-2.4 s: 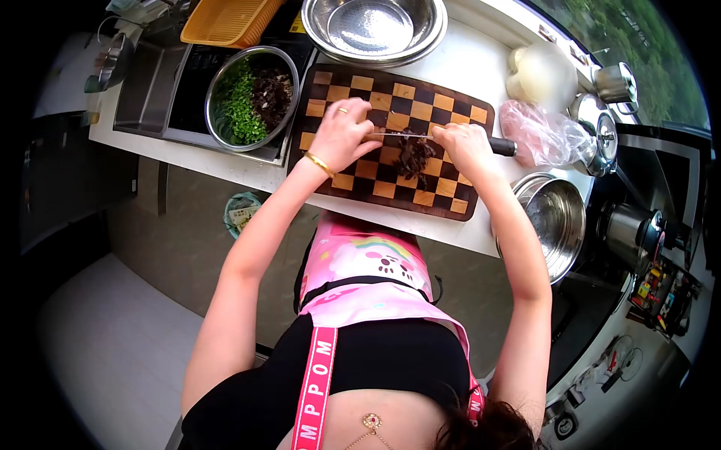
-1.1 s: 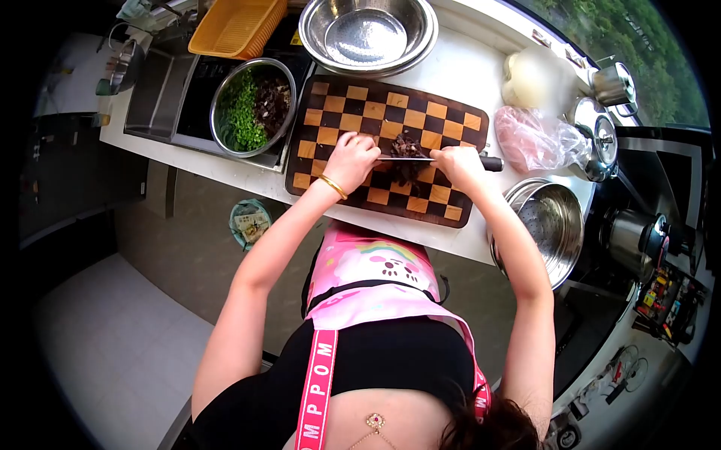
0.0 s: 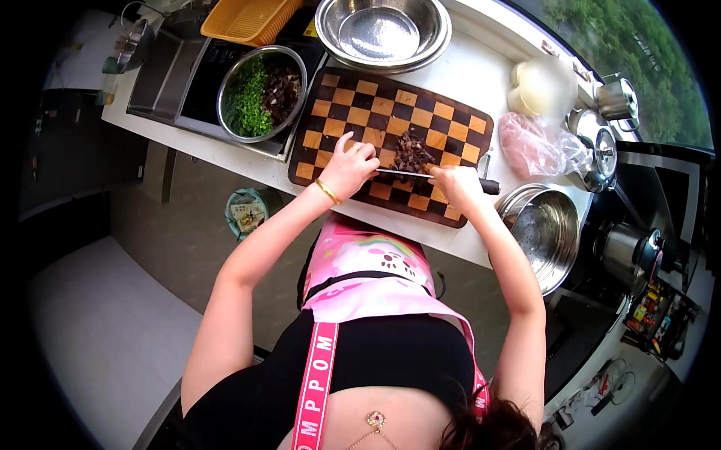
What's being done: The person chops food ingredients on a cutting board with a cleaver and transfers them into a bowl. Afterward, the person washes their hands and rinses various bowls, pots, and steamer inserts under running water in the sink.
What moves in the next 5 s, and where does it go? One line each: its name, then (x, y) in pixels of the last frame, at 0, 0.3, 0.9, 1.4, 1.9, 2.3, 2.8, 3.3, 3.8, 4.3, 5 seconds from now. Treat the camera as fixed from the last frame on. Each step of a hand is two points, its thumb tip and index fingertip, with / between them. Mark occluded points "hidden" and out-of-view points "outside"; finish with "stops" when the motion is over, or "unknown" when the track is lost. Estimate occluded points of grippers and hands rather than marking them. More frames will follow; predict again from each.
steel cleaver with dark handle: (406, 173) (406, 171) (408, 156) (408, 142) (406, 132) (404, 122) (406, 137) (398, 179) (412, 144) (450, 149) (413, 137)
left hand: (374, 173)/(371, 168) (371, 167)/(371, 164) (376, 157)/(373, 152) (378, 145)/(376, 140) (376, 130)/(373, 126) (373, 122)/(370, 116) (378, 130)/(373, 124) (367, 169)/(364, 162) (387, 132)/(392, 110) (368, 156)/(366, 137) (385, 158)/(388, 153)
right hand: (431, 181)/(440, 180) (433, 178)/(441, 178) (436, 161)/(444, 159) (435, 150)/(442, 148) (433, 138)/(440, 135) (432, 133)/(440, 129) (435, 148)/(442, 148) (422, 195)/(430, 195) (440, 164)/(448, 164) (451, 193)/(451, 198) (437, 186)/(438, 184)

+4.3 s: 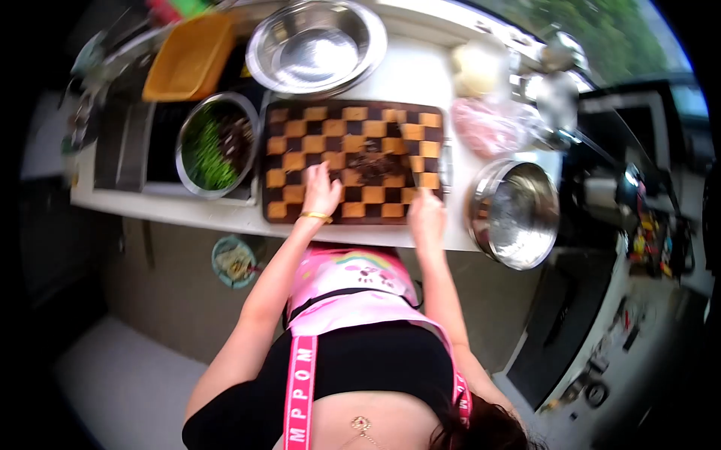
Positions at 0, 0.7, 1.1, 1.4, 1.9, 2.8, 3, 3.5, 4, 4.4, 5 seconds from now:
steel cleaver with dark handle: (408, 152) (370, 151) (336, 144) (344, 171) (340, 169) (355, 159) (358, 164) (360, 168) (357, 174) (354, 180) (353, 188)
left hand: (332, 179)/(326, 162) (348, 179)/(350, 173) (324, 186)/(327, 180) (300, 199)/(304, 193) (319, 183)/(316, 168) (327, 165)/(324, 162) (331, 166)/(328, 164) (325, 169)/(326, 167) (322, 174)/(324, 172) (319, 179)/(320, 178) (318, 182)/(320, 180)
right hand: (421, 194)/(421, 198) (405, 191)/(406, 189) (392, 150)/(386, 146) (399, 163)/(385, 157) (381, 163)/(381, 163) (386, 160)/(389, 157) (388, 163)/(390, 159) (387, 173)/(393, 170) (383, 182)/(390, 180) (381, 187)/(386, 184) (376, 198)/(382, 196)

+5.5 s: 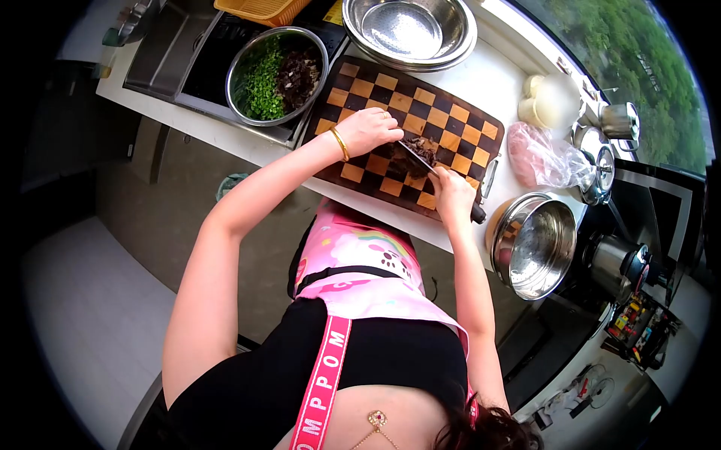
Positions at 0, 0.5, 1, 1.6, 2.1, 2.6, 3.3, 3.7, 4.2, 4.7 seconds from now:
steel cleaver with dark handle: (415, 155) (415, 136) (423, 132) (403, 134) (381, 137) (417, 141) (462, 180) (432, 166) (321, 64) (287, 55)
pile of chopped dark mushrooms: (416, 154) (416, 154) (416, 154) (416, 154) (416, 154) (421, 156) (429, 158) (424, 149) (296, 48) (271, 63)
left hand: (387, 138)/(391, 136) (388, 118)/(397, 100) (387, 171)/(390, 150) (364, 177)/(366, 165) (351, 181)/(355, 172) (355, 171)/(357, 162) (424, 141)/(425, 121) (431, 148)/(429, 125) (306, 41)/(299, 35) (281, 60)/(276, 51)
right hand: (433, 175)/(439, 178) (443, 173)/(447, 171) (444, 179)/(448, 179) (423, 181)/(428, 183) (406, 183)/(411, 181) (434, 183)/(439, 184) (450, 212)/(448, 219) (415, 201)/(413, 209) (326, 119)/(328, 122) (299, 96)/(305, 103)

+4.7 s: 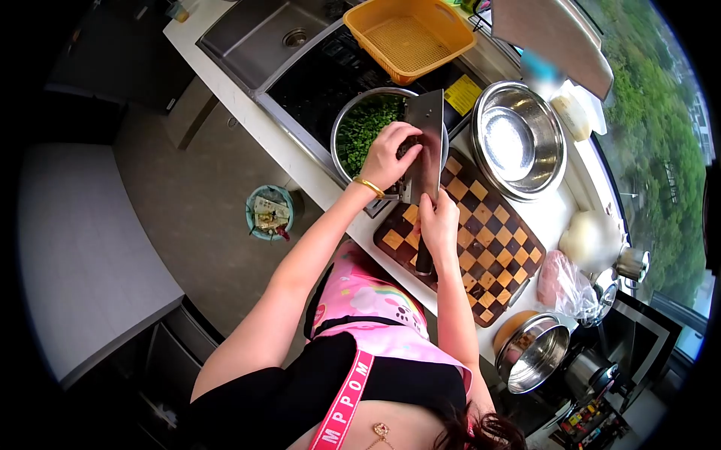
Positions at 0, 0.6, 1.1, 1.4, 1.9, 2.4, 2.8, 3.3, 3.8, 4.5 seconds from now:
steel cleaver with dark handle: (425, 144) (431, 141) (434, 144) (436, 149) (433, 157) (407, 137) (411, 178) (395, 188) (410, 193) (501, 309)
left hand: (418, 146)/(417, 134) (395, 164)/(394, 160) (417, 147)/(416, 138) (399, 136)/(399, 132) (386, 141)/(388, 136) (358, 99)/(358, 97) (393, 165)/(391, 155) (427, 164)/(427, 168) (399, 125)/(403, 99) (475, 252)/(485, 243)
right hand: (423, 194)/(423, 201) (432, 187)/(428, 194) (434, 191)/(431, 200) (440, 199)/(437, 209) (439, 208)/(438, 218) (436, 209)/(440, 190) (441, 215)/(425, 188) (430, 221)/(419, 196) (438, 234)/(429, 211) (484, 338)/(474, 341)

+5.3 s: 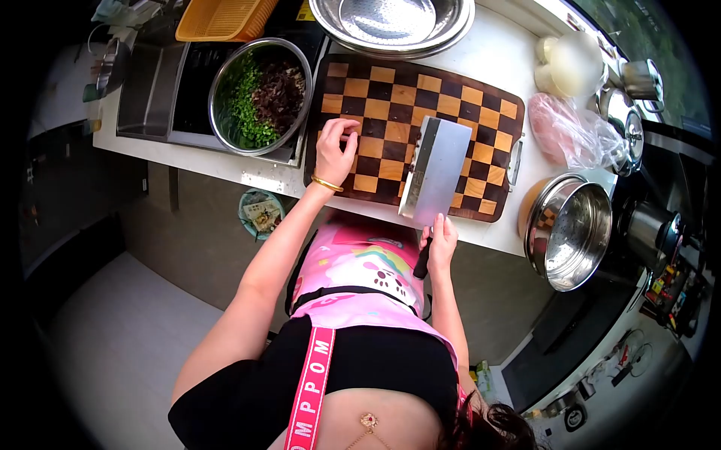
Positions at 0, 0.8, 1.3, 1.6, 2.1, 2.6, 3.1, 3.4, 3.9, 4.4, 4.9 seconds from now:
steel cleaver with dark handle: (436, 170) (437, 133) (388, 139) (340, 100) (285, 87) (293, 81) (315, 89) (313, 100) (299, 114) (399, 121) (428, 128)
left hand: (354, 131)/(356, 124) (359, 119)/(350, 98) (356, 128)/(346, 105) (278, 87)/(269, 67) (245, 107)/(240, 105) (239, 119)/(242, 108) (238, 105)/(233, 90) (253, 77)/(245, 76) (184, 114)/(167, 99) (196, 133)/(192, 122) (213, 174)/(212, 155)
right hand: (441, 214)/(431, 224) (447, 175)/(438, 186) (400, 182)/(395, 197) (366, 151)/(362, 170) (299, 123)/(303, 143) (308, 114)/(310, 133) (336, 132)/(333, 149) (337, 148)/(334, 164) (340, 169)/(324, 144) (431, 192)/(433, 172) (456, 187)/(460, 172)

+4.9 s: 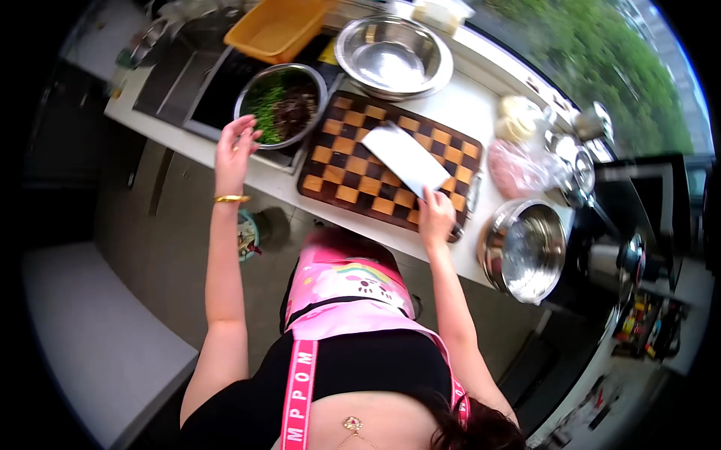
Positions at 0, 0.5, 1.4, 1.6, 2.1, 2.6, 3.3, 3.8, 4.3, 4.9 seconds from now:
metal faucet handle: hidden hidden hidden hidden (250, 12) (250, 12) (229, 13) stops
left hand: (247, 129)/(250, 118) (203, 202)/(207, 182) (124, 359)/(124, 348) (112, 343)/(114, 333) (77, 264)/(80, 256) (118, 103)/(124, 100) (200, 26)/(211, 30) (183, 25)/(195, 28) (175, 18)/(190, 17) (175, 28)/(189, 21)
right hand: (422, 201)/(426, 186) (421, 195)/(435, 178) (153, 240)/(145, 228) (150, 224)/(145, 212) (96, 181)/(92, 170) (160, 85)/(163, 70) (225, 24)/(226, 21) (182, 18)/(189, 23) (190, 20)/(196, 21) (166, 26)/(171, 21)

